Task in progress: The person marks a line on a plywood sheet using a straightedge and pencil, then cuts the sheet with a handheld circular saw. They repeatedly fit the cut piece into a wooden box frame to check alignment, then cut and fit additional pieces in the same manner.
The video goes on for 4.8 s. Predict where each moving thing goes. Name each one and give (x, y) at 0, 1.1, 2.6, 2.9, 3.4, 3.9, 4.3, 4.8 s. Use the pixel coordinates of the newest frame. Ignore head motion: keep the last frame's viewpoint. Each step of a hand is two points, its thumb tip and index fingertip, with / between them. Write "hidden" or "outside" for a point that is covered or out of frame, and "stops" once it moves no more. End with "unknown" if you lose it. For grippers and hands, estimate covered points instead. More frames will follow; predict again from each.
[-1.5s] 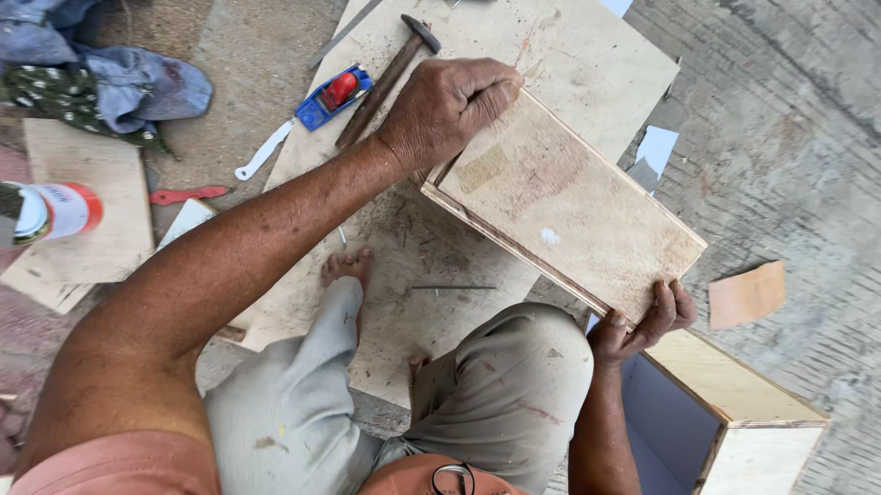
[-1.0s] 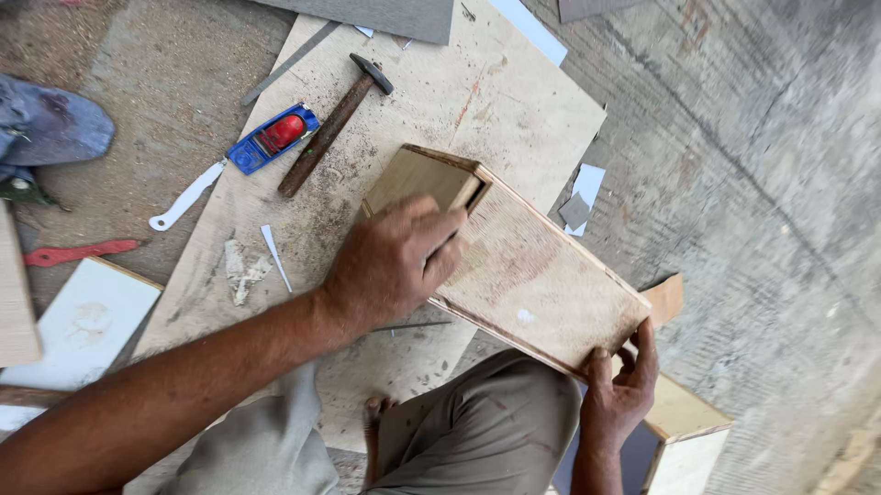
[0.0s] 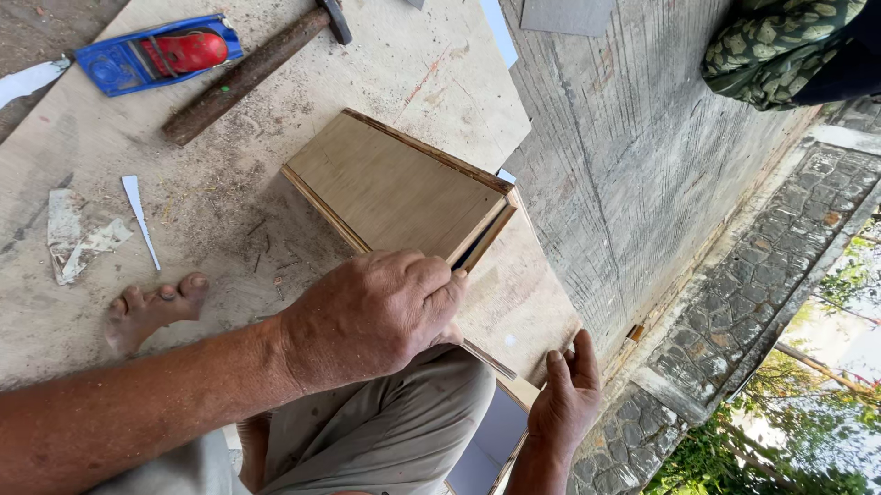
narrow plywood panel with white spot and tape patch: (516, 300) (509, 287) (446, 281) (439, 277) (461, 296) (441, 300) (438, 297) (434, 282)
left hand: (447, 342)/(452, 285) (432, 319)/(462, 261) (322, 273)/(326, 224) (293, 264)/(289, 208) (297, 282)/(281, 221) (240, 264)/(216, 200) (265, 264)/(243, 191) (303, 262)/(308, 212)
right hand: (555, 355)/(583, 335) (544, 342)/(571, 322) (483, 342)/(534, 324) (474, 342)/(529, 322) (494, 367)/(552, 343) (521, 345)/(554, 330) (500, 341)/(544, 326) (486, 334)/(539, 322)

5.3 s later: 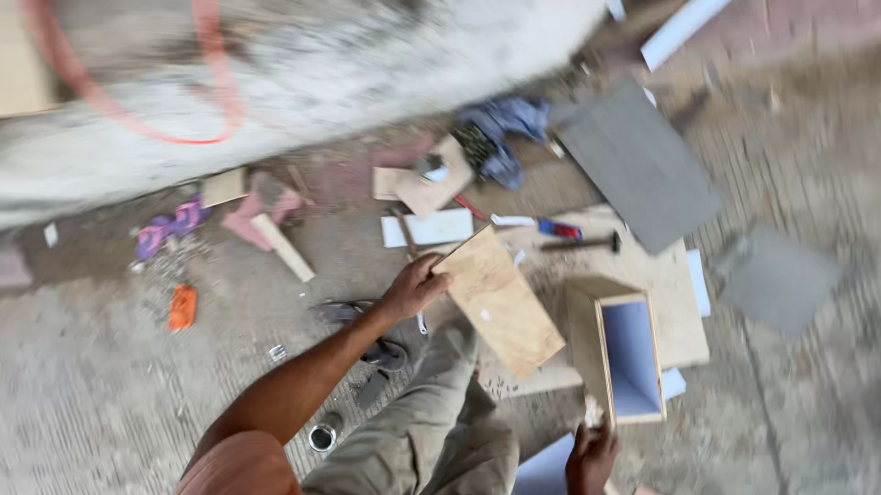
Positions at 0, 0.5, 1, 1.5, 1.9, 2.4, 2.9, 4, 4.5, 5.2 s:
narrow plywood panel with white spot and tape patch: (500, 302) (286, 364) (82, 325) outside outside outside outside outside outside outside
left hand: (454, 275)/(459, 261) (222, 351)/(226, 329) (27, 276)/(43, 253) outside outside outside outside outside outside outside
right hand: (580, 403)/(612, 387) (444, 395)/(458, 374) (124, 322)/(147, 301) (1, 139)/(29, 135) (42, 45)/(51, 53) (12, 85)/(35, 63) (27, 112)/(27, 78) (33, 124)/(59, 98) (33, 80)/(76, 67) outside

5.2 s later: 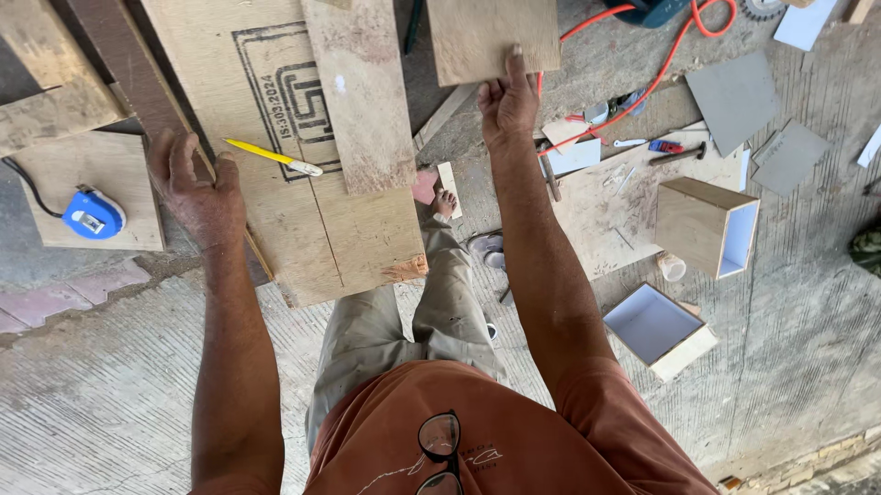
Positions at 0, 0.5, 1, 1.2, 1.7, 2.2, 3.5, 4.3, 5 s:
narrow plywood panel with white spot and tape patch: (362, 83) (362, 83) (362, 83) (362, 83) (362, 83) (362, 83) (392, 136) stops
wide plywood board with leaf print: (493, 34) (343, 113) (309, 100) (311, 121) (325, 157) (301, 103) (303, 123) stops
long dark brown wooden straightedge: (158, 110) (169, 81) stops
left hand: (226, 160)/(202, 136) (265, 83)/(251, 67) (243, 68)/(214, 32) (208, 86)/(219, 43) (277, 100)/(274, 77) (235, 48)/(192, 9) (200, 38)/(173, 8) (196, 40)/(184, 30) (199, 38)/(188, 42)
right hand: (516, 28)/(508, 35) (390, 204)/(389, 197) (350, 195)/(340, 200) (366, 220)/(365, 246) (360, 277)/(333, 282) (361, 214)/(365, 220) (376, 209)/(392, 174) stops

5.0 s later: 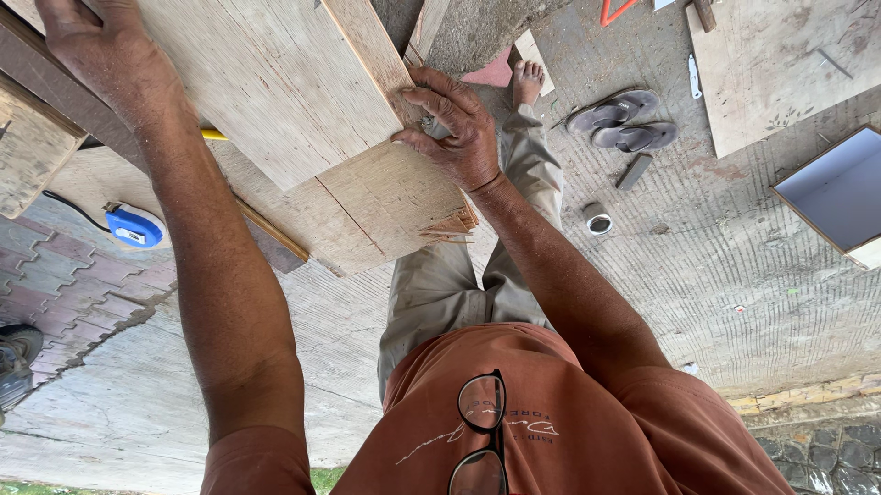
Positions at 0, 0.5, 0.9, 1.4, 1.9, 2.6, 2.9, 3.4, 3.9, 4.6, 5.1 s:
narrow plywood panel with white spot and tape patch: (369, 48) (362, 38) (339, 14) (337, 8) (338, 7) outside outside outside (364, 26) outside outside
wide plywood board with leaf print: (259, 69) (259, 60) (257, 50) (259, 46) (262, 47) (248, 29) (267, 27) (289, 33) (322, 65) (285, 26) outside
small thin wood strip: (428, 28) (428, 28) (428, 28) (428, 28) (428, 28) (428, 28) (428, 28) (428, 28) (428, 28) outside hidden
left hand: outside outside outside outside outside outside (333, 56)/outside (346, 41)/outside (342, 40)/outside (356, 28)/outside (352, 28)/outside
right hand: (395, 143)/(403, 94) (395, 141)/(406, 90) (402, 140)/(400, 76) (403, 138)/(400, 75) (404, 139)/(401, 76) (402, 137)/(400, 75) (406, 137)/(402, 78) (376, 0)/outside outside outside outside

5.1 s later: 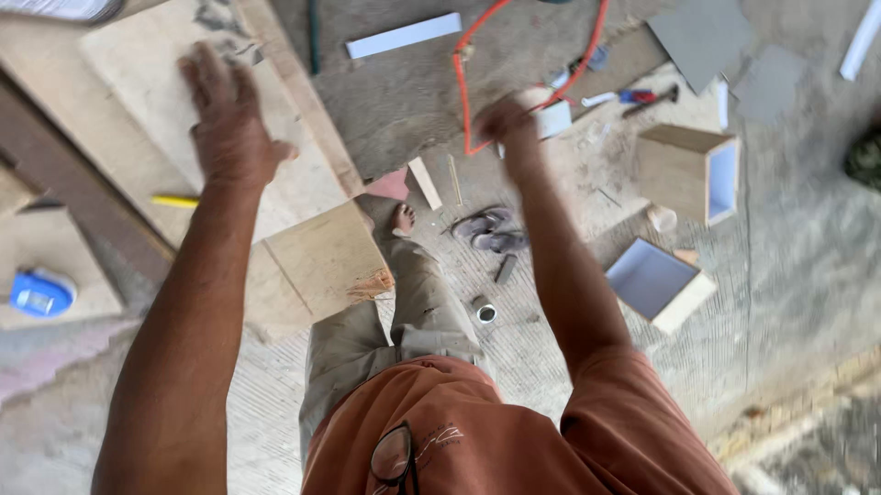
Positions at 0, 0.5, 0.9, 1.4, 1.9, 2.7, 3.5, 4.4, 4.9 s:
wide plywood board with leaf print: (213, 110) (218, 106) (226, 97) (261, 132) (265, 142) (262, 142) (263, 146) (259, 145) (254, 127)
teal circular saw with wooden base plate: hidden outside outside (456, 197) (445, 197) (442, 203) (437, 185) (422, 139) (390, 82)
left hand: (300, 150)/(235, 59) (288, 145)/(229, 49) (295, 129)/(237, 30) (305, 124)/(255, 56) (309, 130)/(260, 61) (308, 135)/(257, 72) (311, 140)/(252, 63) (314, 143)/(258, 61) (282, 129)/(266, 58)
right hand: (494, 88)/(478, 102) outside outside (483, 263)/(481, 210) (460, 278)/(451, 242) (452, 281)/(452, 262) (446, 265)/(448, 250) (434, 223)/(434, 207) (407, 161)/(408, 145)

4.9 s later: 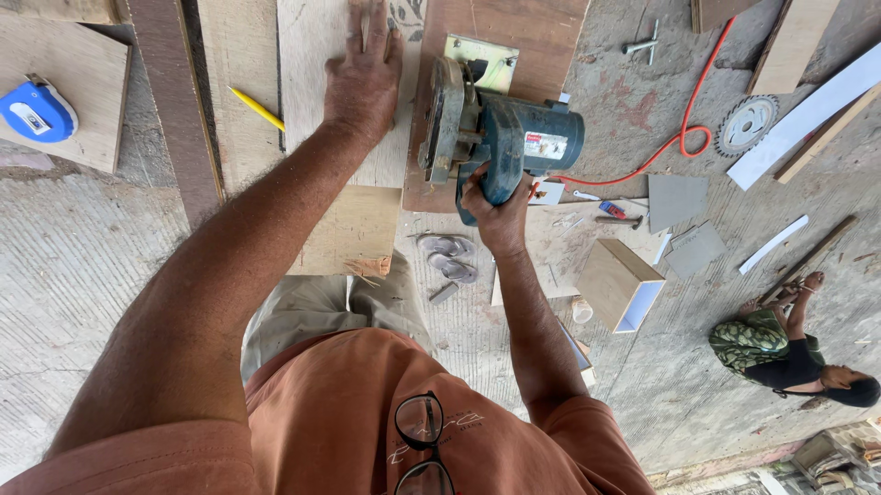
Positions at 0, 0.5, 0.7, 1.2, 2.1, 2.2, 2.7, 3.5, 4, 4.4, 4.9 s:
teal circular saw with wooden base plate: (496, 121) (506, 95) (500, 142) (480, 266) (465, 219) (467, 216) (470, 201) (484, 156) (495, 113) (504, 85) (508, 72)
left hand: (365, 90)/(394, 29) (369, 93)/(394, 33) (362, 76)/(398, 16) (382, 110)/(390, 16) (381, 116)/(383, 27) (381, 116)/(382, 25) (382, 121)/(381, 26) (368, 110)/(382, 37) (354, 87)/(384, 40) stops
right hand: (471, 187)/(479, 175) (479, 158)/(486, 139) (472, 211)/(481, 184) (451, 326)/(465, 302) (435, 288)/(445, 263) (438, 287)/(446, 264) (445, 274)/(450, 260) (455, 229)/(462, 218) (467, 188)/(472, 176) (474, 158)/(481, 144) (481, 141)/(488, 128)

